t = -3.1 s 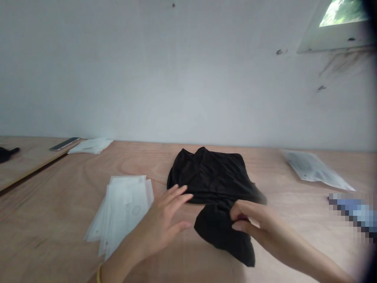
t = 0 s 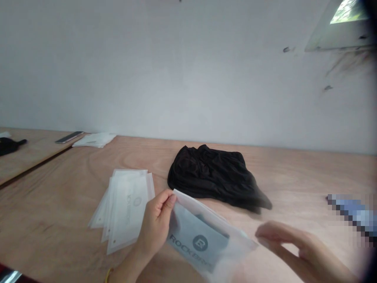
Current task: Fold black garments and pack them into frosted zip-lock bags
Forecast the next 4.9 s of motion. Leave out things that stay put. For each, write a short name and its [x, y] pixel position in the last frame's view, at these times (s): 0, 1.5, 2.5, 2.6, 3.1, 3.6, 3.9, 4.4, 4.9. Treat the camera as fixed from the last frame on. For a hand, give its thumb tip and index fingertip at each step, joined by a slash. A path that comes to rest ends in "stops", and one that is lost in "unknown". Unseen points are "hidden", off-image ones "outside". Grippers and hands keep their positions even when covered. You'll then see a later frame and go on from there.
black garment: [199, 238] [242, 223] [250, 215] [245, 189] [216, 175] [212, 154] [214, 153] [221, 210] [218, 213]
frosted zip-lock bag: [206, 240] [123, 197] [124, 193] stops
pile of black garments: [213, 180] [213, 180] [213, 180] [213, 180] [213, 180] [213, 156] stops
left hand: [175, 196]/[174, 210] [150, 212]/[154, 197] [186, 172]/[180, 172] [185, 151]/[180, 151] [176, 187]/[183, 175] [186, 164]/[194, 161] [190, 163]/[192, 159] [180, 197]/[185, 193] [186, 175]/[185, 174]
right hand: [261, 239]/[258, 245] [272, 232]/[272, 230] [317, 184]/[308, 181] [320, 160]/[313, 157] [265, 199]/[258, 187] [232, 171]/[227, 163] [246, 170]/[243, 167] [272, 212]/[265, 208] [247, 180]/[243, 179]

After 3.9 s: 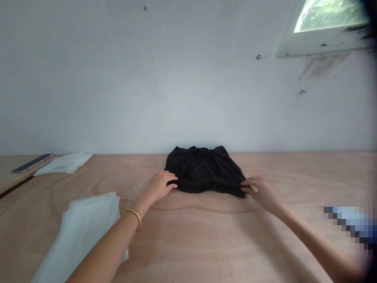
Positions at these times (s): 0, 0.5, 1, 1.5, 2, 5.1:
black garment: [203, 169] [218, 251] [216, 251] [226, 263] [228, 262] outside
frosted zip-lock bag: [85, 240] [85, 240] [85, 240] [85, 240] [85, 240] [173, 268]
left hand: [177, 185]/[179, 180] [163, 243]/[169, 235] [174, 202]/[172, 200] [170, 241]/[174, 228] [161, 253]/[168, 254] [197, 279]/outside
right hand: [239, 187]/[237, 183] [278, 250]/[269, 244] [242, 201]/[238, 200] [260, 240]/[252, 234] [294, 274]/[271, 263] outside

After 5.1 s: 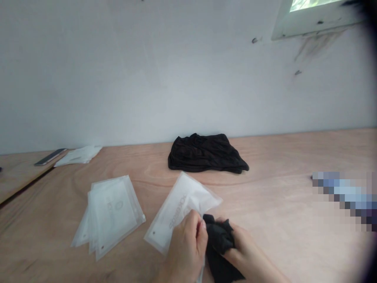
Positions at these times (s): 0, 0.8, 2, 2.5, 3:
black garment: [220, 244] [207, 232] [226, 253] [280, 146] [271, 157]
frosted zip-lock bag: [181, 212] [204, 232] [232, 248] [278, 145] [274, 160]
left hand: [200, 223]/[203, 235] [222, 238]/[228, 251] [187, 219]/[196, 227] [178, 189]/[181, 185] [180, 168]/[185, 162]
right hand: [216, 245]/[216, 234] [212, 215]/[206, 210] [263, 259]/[251, 229] [281, 158]/[277, 154] [258, 169]/[261, 169]

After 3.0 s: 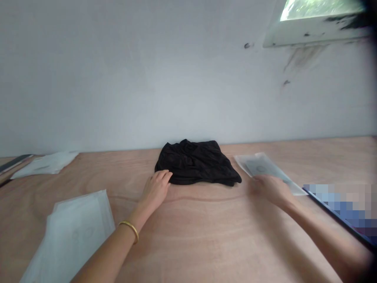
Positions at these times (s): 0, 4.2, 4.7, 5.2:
black garment: [196, 162] [196, 162] [181, 178] outside
left hand: [168, 182]/[173, 175] [159, 216]/[160, 200] [162, 190]/[164, 188] [146, 281]/[152, 279]

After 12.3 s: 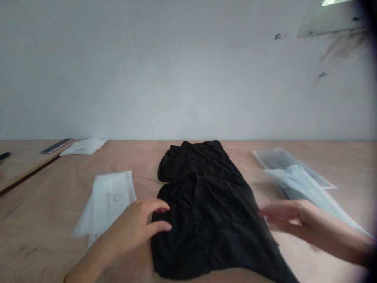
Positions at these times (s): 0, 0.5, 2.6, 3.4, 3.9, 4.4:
black garment: [212, 228] [213, 228] hidden hidden [230, 249] [205, 249]
frosted zip-lock bag: [113, 203] [113, 203] [113, 203] [111, 205] [191, 241] [201, 249]
left hand: [168, 218]/[171, 206] [174, 195]/[178, 195] unknown

